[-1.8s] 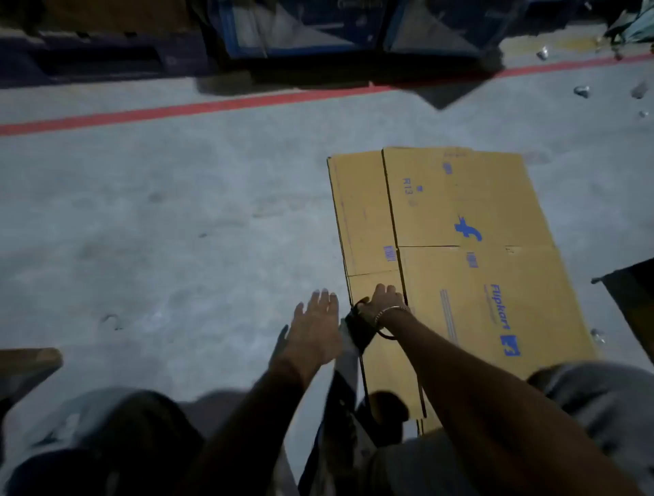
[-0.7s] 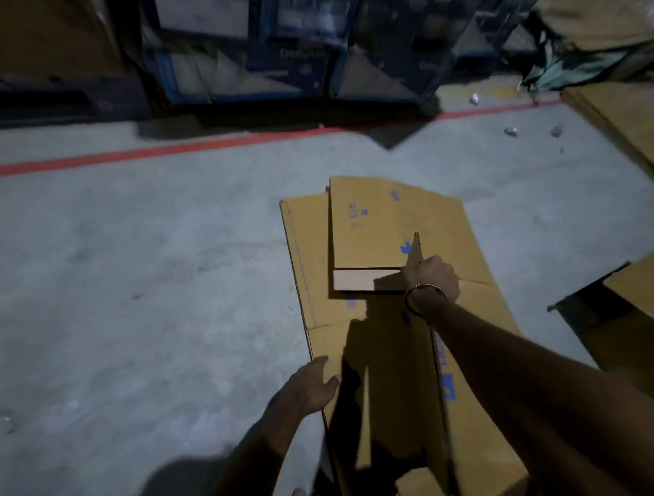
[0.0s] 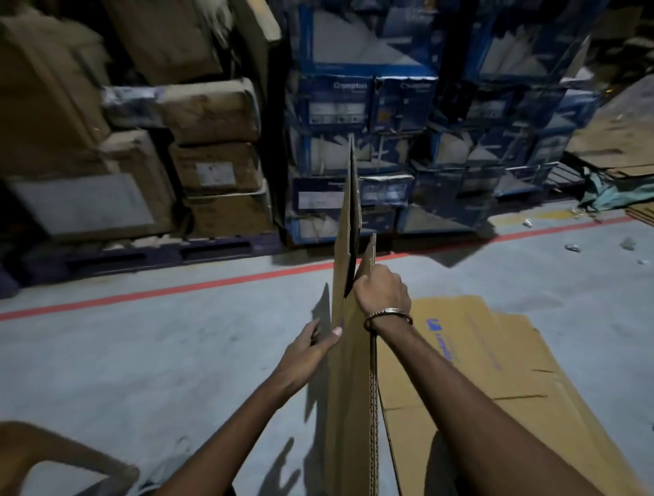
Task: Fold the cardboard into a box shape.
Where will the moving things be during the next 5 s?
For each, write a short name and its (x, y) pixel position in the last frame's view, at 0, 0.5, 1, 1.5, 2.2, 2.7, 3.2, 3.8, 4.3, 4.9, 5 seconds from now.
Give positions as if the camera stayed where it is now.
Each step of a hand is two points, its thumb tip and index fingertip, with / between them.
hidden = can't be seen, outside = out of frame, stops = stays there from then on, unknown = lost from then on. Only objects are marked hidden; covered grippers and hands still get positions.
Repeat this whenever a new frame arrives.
brown Flipkart cardboard box: (353, 327) (295, 343) (294, 341) (288, 344) (292, 354) (285, 371) (286, 358) (289, 350) (293, 350) (298, 356) (293, 363)
left hand: (340, 327)/(323, 313) (295, 286)/(293, 285) (268, 289)/(269, 296) (190, 320)/(189, 320) (172, 394)/(185, 381) (162, 401)/(148, 390) (273, 411)/(274, 370) (263, 409)/(264, 380) (259, 385)/(255, 367) (258, 369)/(217, 330) (278, 378)/(241, 338)
right hand: (369, 279)/(372, 279) (295, 282)/(302, 299) (307, 275)/(310, 290) (354, 258)/(358, 264) (371, 298)/(373, 285) (362, 333)/(365, 306) (296, 382)/(296, 337) (281, 297)/(288, 248) (264, 344)/(294, 312) (299, 354)/(318, 310) (326, 344)/(351, 304)

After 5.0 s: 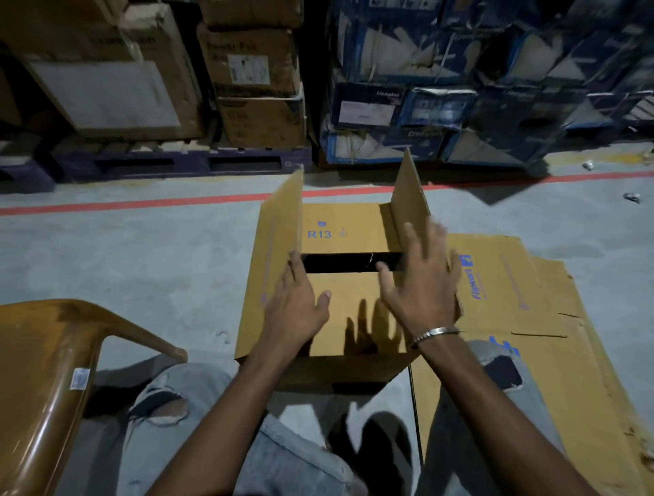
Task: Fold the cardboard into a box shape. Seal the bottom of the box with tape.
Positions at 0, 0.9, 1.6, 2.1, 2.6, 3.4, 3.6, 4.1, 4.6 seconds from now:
roll of clear packing tape: hidden hidden outside outside outside outside outside outside (77, 344)
metal utility knife: hidden hidden outside outside outside outside outside outside (149, 277)
left hand: (329, 289)/(293, 248) (307, 319)/(241, 303) (313, 329)/(240, 314) (20, 396)/(2, 368) outside outside outside outside (75, 323)/(80, 318)
right hand: (383, 262)/(414, 224) (348, 313)/(398, 287) (348, 321)/(389, 297) (86, 348)/(103, 323) (5, 465)/(13, 457) outside outside outside (169, 317)/(158, 284)

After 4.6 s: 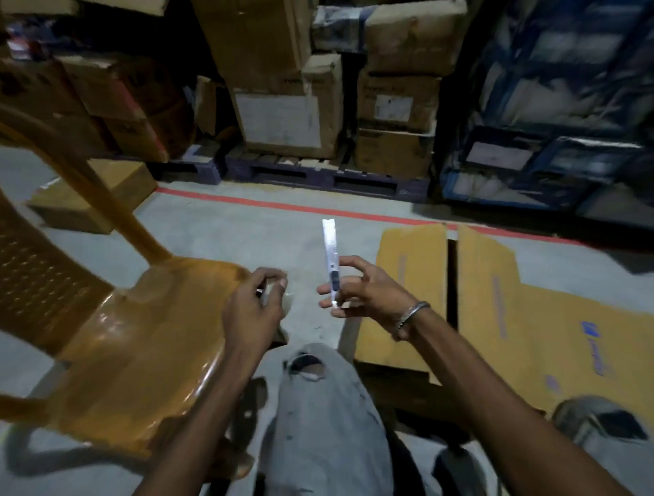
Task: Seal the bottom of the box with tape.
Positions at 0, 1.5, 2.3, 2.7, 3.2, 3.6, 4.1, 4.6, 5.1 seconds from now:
roll of clear packing tape: (274, 297) (434, 312) (446, 324) (447, 318) (449, 295) (451, 290) (453, 300) stops
metal utility knife: (332, 263) (479, 300) (478, 297) (475, 292) (479, 317) stops
left hand: (279, 282)/(283, 280) (443, 306)/(442, 293) (460, 317)/(453, 302) (461, 311)/(437, 300) (465, 304)/(459, 296) (462, 300)/(458, 294) (468, 304)/(460, 309) (463, 304)/(457, 315) (460, 305)/(455, 310)
right hand: (337, 295)/(331, 269) (457, 319)/(460, 316) (454, 306)/(450, 307) (452, 294)/(451, 295) (452, 274)/(450, 274) (460, 244)/(459, 247) (458, 223)/(458, 225) (446, 235)/(450, 237) (451, 234)/(450, 233)

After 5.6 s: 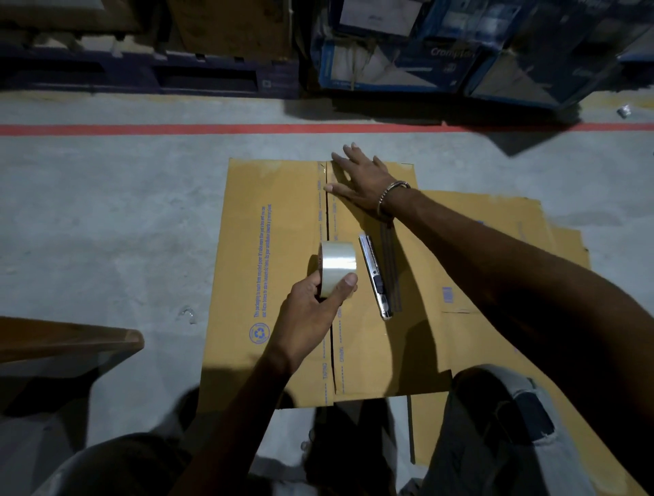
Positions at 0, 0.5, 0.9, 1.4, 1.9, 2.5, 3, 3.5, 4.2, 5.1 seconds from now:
roll of clear packing tape: (337, 269) (338, 265) (337, 313) (343, 377) (351, 444) (340, 448) (337, 427) (328, 439) (330, 442) (333, 455)
metal utility knife: (375, 276) (375, 276) (375, 276) (375, 276) (375, 276) (375, 276) (375, 276) (375, 276) (373, 261) (402, 426)
left hand: (354, 274)/(349, 274) (348, 275)/(347, 272) (349, 309)/(345, 317) (362, 352)/(350, 376) (373, 419)/(369, 438) (340, 426)/(344, 434) (334, 408)/(344, 411) (328, 412)/(325, 415) (327, 414)/(330, 406) (332, 418)/(328, 414)
right hand: (328, 186)/(335, 153) (340, 240)/(321, 212) (329, 239)/(320, 214) (334, 247)/(325, 217) (328, 295)/(328, 248) (331, 352)/(327, 301) (341, 390)/(330, 338) (335, 382)/(326, 337) (380, 279)/(388, 271) (410, 435)/(403, 421)

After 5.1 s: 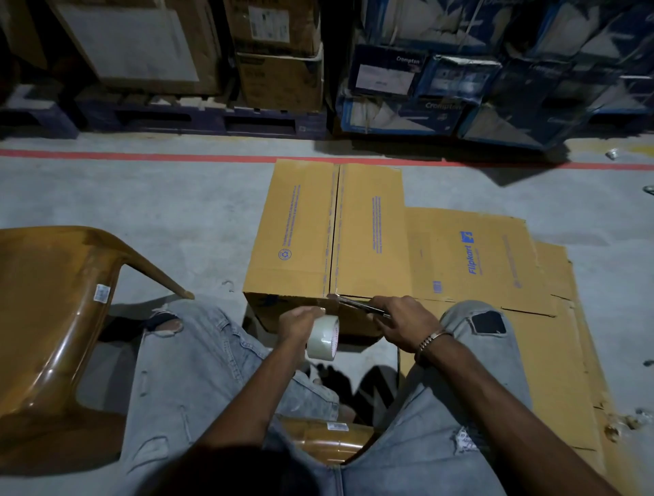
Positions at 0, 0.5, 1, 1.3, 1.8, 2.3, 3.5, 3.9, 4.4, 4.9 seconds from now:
roll of clear packing tape: (323, 337) (322, 338) (322, 339) (323, 338) (317, 348) (300, 343) (324, 316) (341, 297) (318, 302) (264, 289)
metal utility knife: (366, 308) (353, 307) (354, 308) (350, 307) (372, 300) (335, 271) (358, 262) (400, 264) (429, 287) (454, 290)
left hand: (324, 313)/(321, 312) (324, 312)/(321, 312) (323, 312)/(320, 312) (323, 313)/(320, 313) (322, 320)/(317, 320) (306, 312)/(304, 312) (330, 287)/(331, 281) (343, 286)/(343, 289) (336, 296)/(313, 300) (280, 284)/(252, 290)
right hand: (371, 314)/(369, 311) (368, 314)/(358, 303) (369, 311)/(357, 303) (358, 308)/(355, 303) (380, 303)/(378, 303) (323, 298)/(349, 281) (336, 288)/(339, 287) (362, 280)/(362, 281) (392, 299)/(406, 304) (416, 300)/(441, 311)

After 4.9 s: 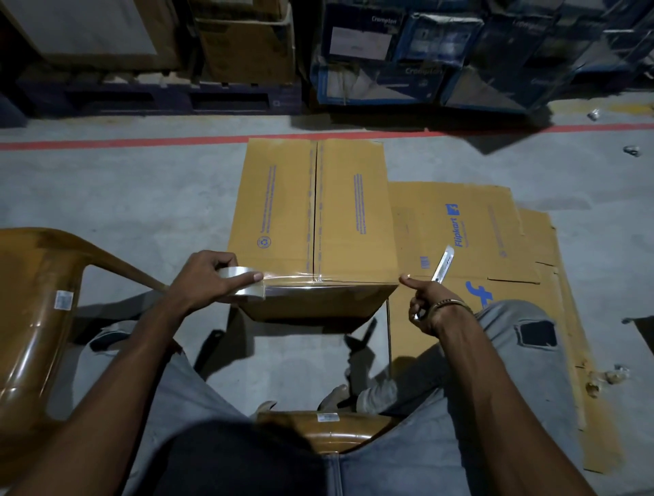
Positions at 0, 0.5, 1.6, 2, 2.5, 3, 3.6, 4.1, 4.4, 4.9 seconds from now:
roll of clear packing tape: (241, 282) (202, 277) (199, 280) (206, 284) (207, 286) (210, 286) (217, 288) (223, 289) (220, 291) (216, 289)
metal utility knife: (440, 271) (452, 273) (439, 275) (431, 274) (370, 234) (243, 256) (391, 251) (417, 244) (425, 252) (420, 256)
left hand: (258, 277)/(229, 284) (226, 271)/(189, 277) (226, 272)/(184, 284) (230, 271)/(201, 293) (231, 270)/(196, 292) (231, 271)/(203, 293) (236, 270)/(206, 291) (238, 268)/(215, 293) (236, 267)/(231, 285) (232, 287)/(220, 291)
right hand: (402, 281)/(428, 291) (407, 285)/(426, 294) (399, 282)/(411, 292) (395, 285)/(404, 291) (342, 256)/(351, 252) (247, 290)/(261, 261) (388, 285)/(405, 267) (390, 271)/(407, 269) (392, 259)/(402, 272) (393, 260)/(402, 270)

